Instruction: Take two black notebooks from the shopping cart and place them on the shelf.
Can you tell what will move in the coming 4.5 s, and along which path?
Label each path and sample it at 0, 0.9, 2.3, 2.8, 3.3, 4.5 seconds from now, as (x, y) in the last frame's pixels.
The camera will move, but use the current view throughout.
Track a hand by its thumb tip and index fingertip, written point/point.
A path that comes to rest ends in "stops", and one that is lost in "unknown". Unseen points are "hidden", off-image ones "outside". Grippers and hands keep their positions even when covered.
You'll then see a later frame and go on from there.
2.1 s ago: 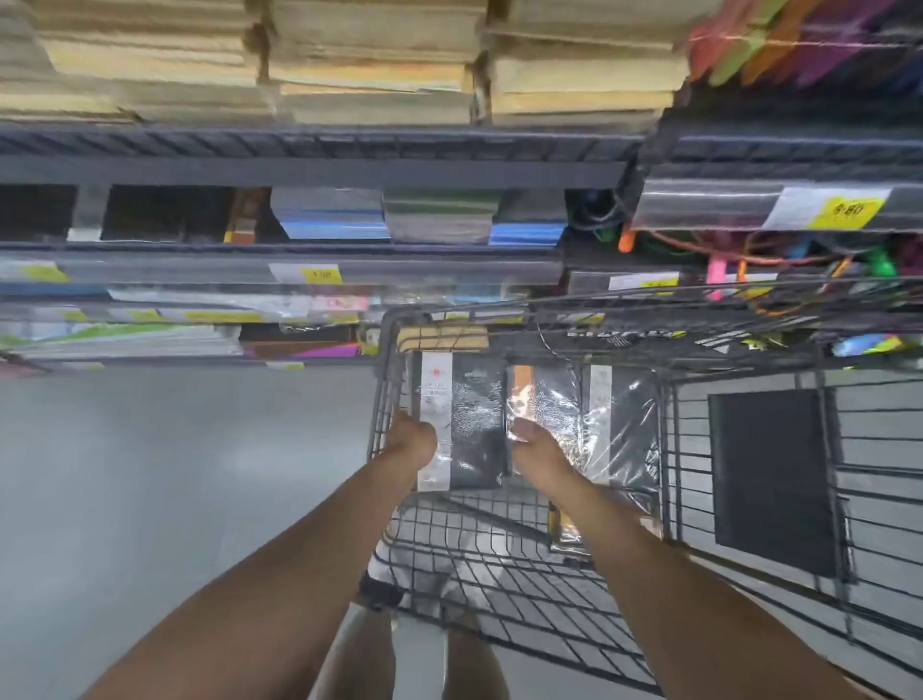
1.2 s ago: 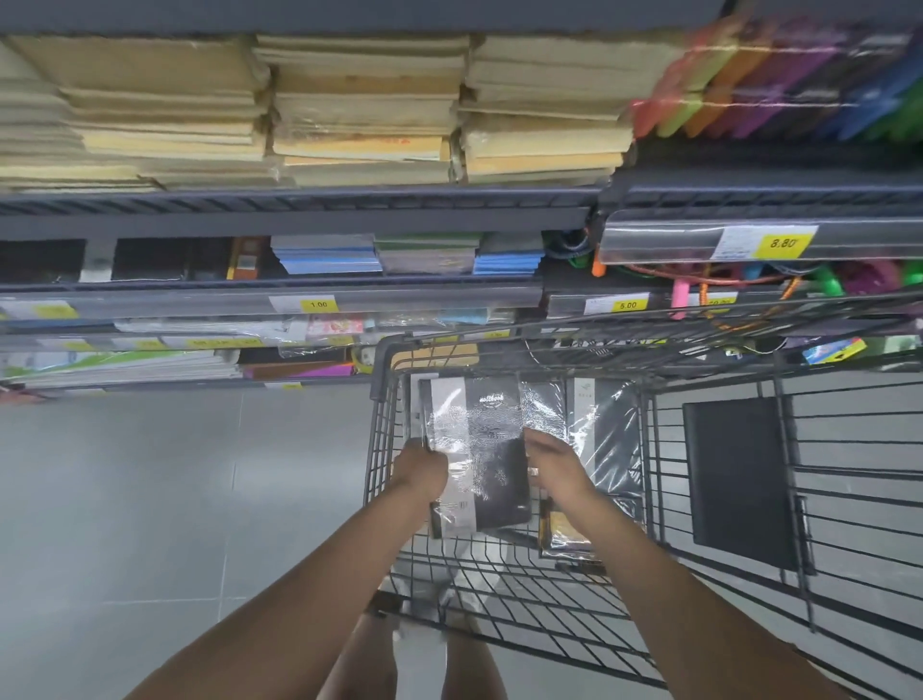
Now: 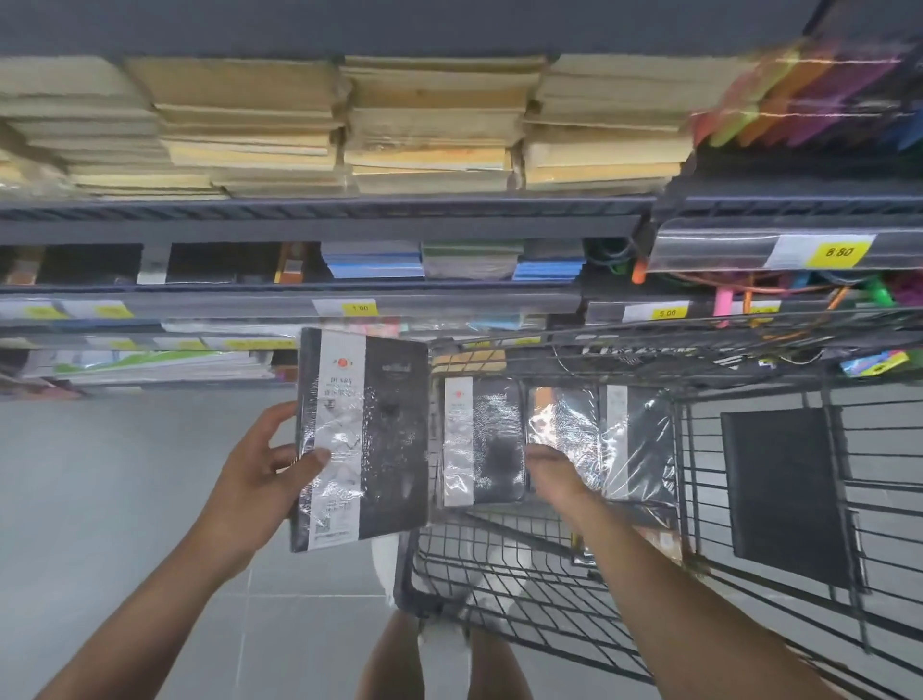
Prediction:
black notebook with white label band: (363, 439) (363, 426) (382, 415) (320, 563) outside hidden
black notebook with white label band: (483, 440) (474, 444) (670, 470) (848, 683) outside outside
left hand: (327, 451)/(321, 409) (321, 441)/(320, 401) (321, 424)/(328, 369) (181, 609)/(166, 468) unknown
right hand: (526, 460)/(518, 450) (500, 454)/(504, 450) (748, 513)/(737, 475) outside unknown

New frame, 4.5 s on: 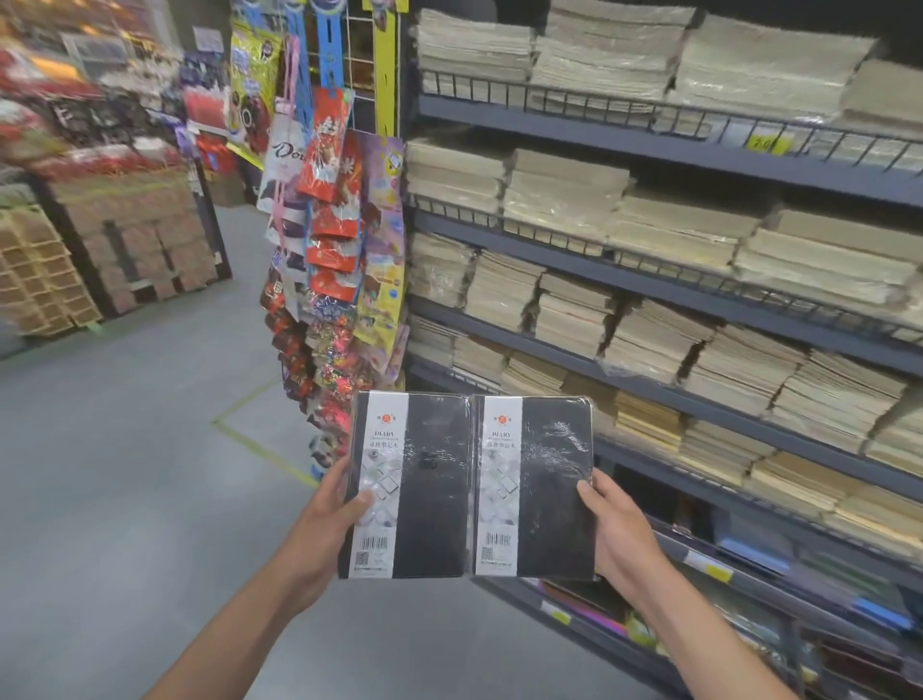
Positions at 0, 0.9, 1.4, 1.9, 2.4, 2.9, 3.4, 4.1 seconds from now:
black notebook with white label band: (408, 485) (401, 396) (422, 403) (430, 457) (417, 478) (412, 479) (408, 481) (434, 468)
black notebook with white label band: (534, 486) (522, 422) (522, 430) (509, 479) (501, 476) (504, 418) (503, 417) hidden
left hand: (371, 493)/(373, 454) (375, 394)/(377, 367) (398, 403)/(404, 380) (413, 456)/(415, 430) (406, 474)/(409, 455) (401, 475)/(403, 458) (400, 475)/(399, 459) (420, 462)/(425, 449)
right hand: (577, 483)/(565, 466) (555, 421)/(558, 408) (549, 427)/(557, 423) (531, 486)/(532, 473) (519, 472)/(517, 466) (517, 418)/(520, 413) (510, 417)/(529, 413) (484, 459)/(483, 448)

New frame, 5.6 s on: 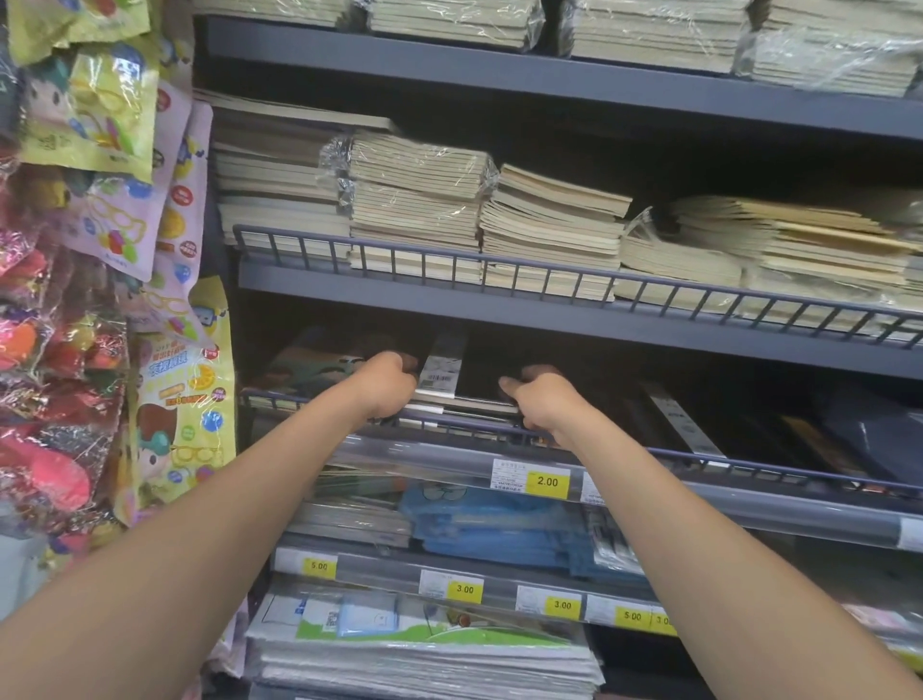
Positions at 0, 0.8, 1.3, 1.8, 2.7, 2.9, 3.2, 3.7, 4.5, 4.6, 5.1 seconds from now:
black notebook with white label band: (472, 369) (473, 391) stops
left hand: (412, 375)/(418, 364) (409, 388)/(391, 358) (551, 114)/(497, 149) unknown
right hand: (502, 374)/(523, 370) (546, 372)/(547, 366) (915, 79)/(838, 120) unknown

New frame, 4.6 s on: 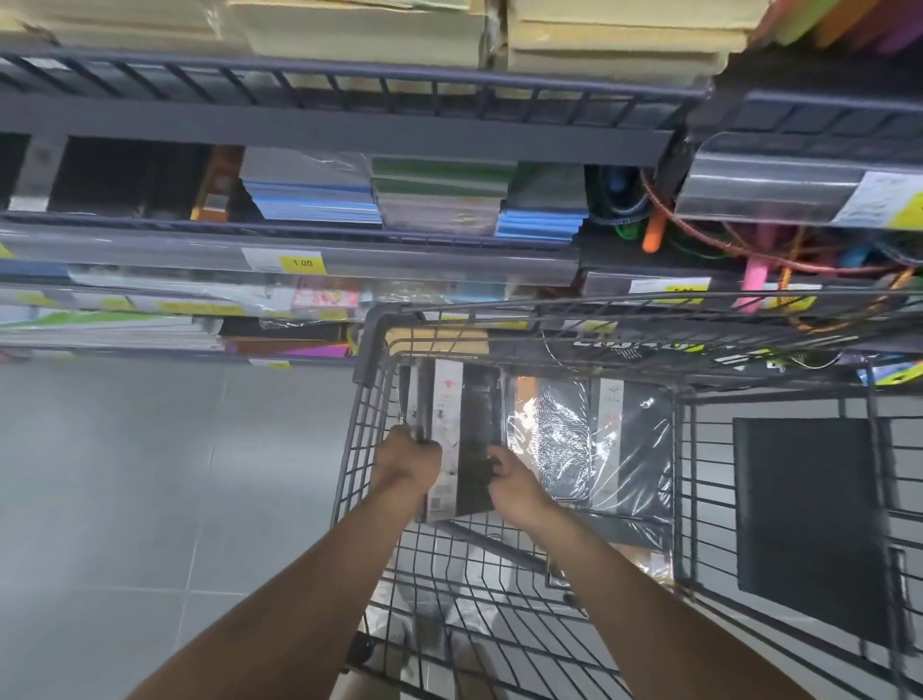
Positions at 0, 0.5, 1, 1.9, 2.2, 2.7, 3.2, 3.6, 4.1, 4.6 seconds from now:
black notebook with white label band: (461, 440) (455, 456) (351, 420) (292, 428) (293, 427) (295, 432) (305, 432) (282, 435) outside hidden
black notebook with white label band: hidden hidden (463, 436) (448, 435) (441, 436) (435, 441) (449, 446) (509, 448) (520, 373) hidden
left hand: (428, 451)/(426, 442) (433, 449)/(429, 442) (280, 429)/(301, 410) (215, 427)/(243, 404) (208, 429)/(241, 406) (225, 436)/(241, 408) (227, 437)/(238, 413) (170, 446)/(188, 404) outside unknown
right hand: (497, 484)/(488, 445) (525, 505)/(505, 473) (497, 499)/(484, 474) (444, 466)/(466, 447) (451, 461)/(460, 462) (444, 449)/(469, 441) (454, 459)/(477, 434) (533, 462)/(560, 413) (576, 441)/(582, 298) unknown

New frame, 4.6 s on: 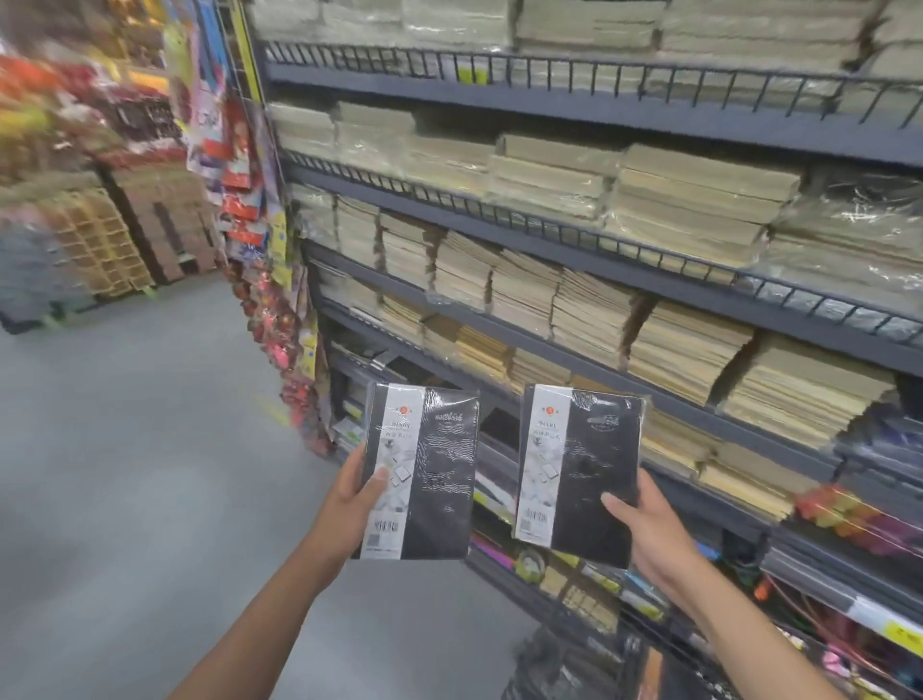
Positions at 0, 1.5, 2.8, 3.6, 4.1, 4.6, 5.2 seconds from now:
black notebook with white label band: (418, 472) (122, 335) (291, 338) (303, 377) (298, 381) (294, 382) (326, 379)
black notebook with white label band: (580, 473) (284, 354) (381, 367) (386, 386) (398, 352) (408, 352) hidden
left hand: (387, 472)/(393, 445) (111, 337)/(119, 326) (290, 334)/(292, 322) (301, 367)/(305, 359) (295, 368)/(300, 356) (287, 367)/(300, 357) (321, 364)/(337, 358)
right hand: (597, 492)/(604, 457) (296, 357)/(309, 336) (375, 374)/(397, 362) (387, 388)/(388, 380) (401, 355)/(400, 353) (405, 350)/(425, 356) (352, 387)/(354, 384)

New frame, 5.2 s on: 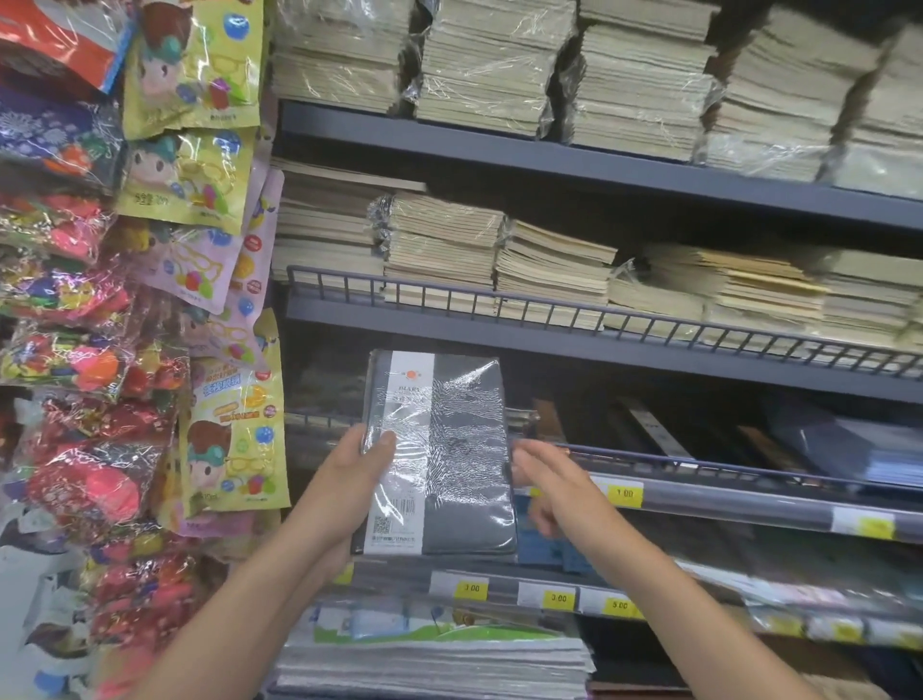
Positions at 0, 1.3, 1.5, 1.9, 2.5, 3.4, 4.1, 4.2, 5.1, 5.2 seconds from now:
black notebook with white label band: (437, 453) (487, 366) (484, 372) (484, 375) (491, 385) (491, 385) (491, 385) (491, 385) hidden hidden
left hand: (390, 424)/(384, 413) (447, 378)/(429, 354) (445, 383)/(428, 368) (444, 388)/(423, 369) (443, 401)/(419, 380) (692, 164)/(636, 124) unknown
right hand: (517, 453)/(508, 446) (530, 365)/(530, 359) (526, 368)/(528, 361) (526, 372)/(529, 368) (536, 383)/(537, 398) (891, 157)/(866, 165) unknown

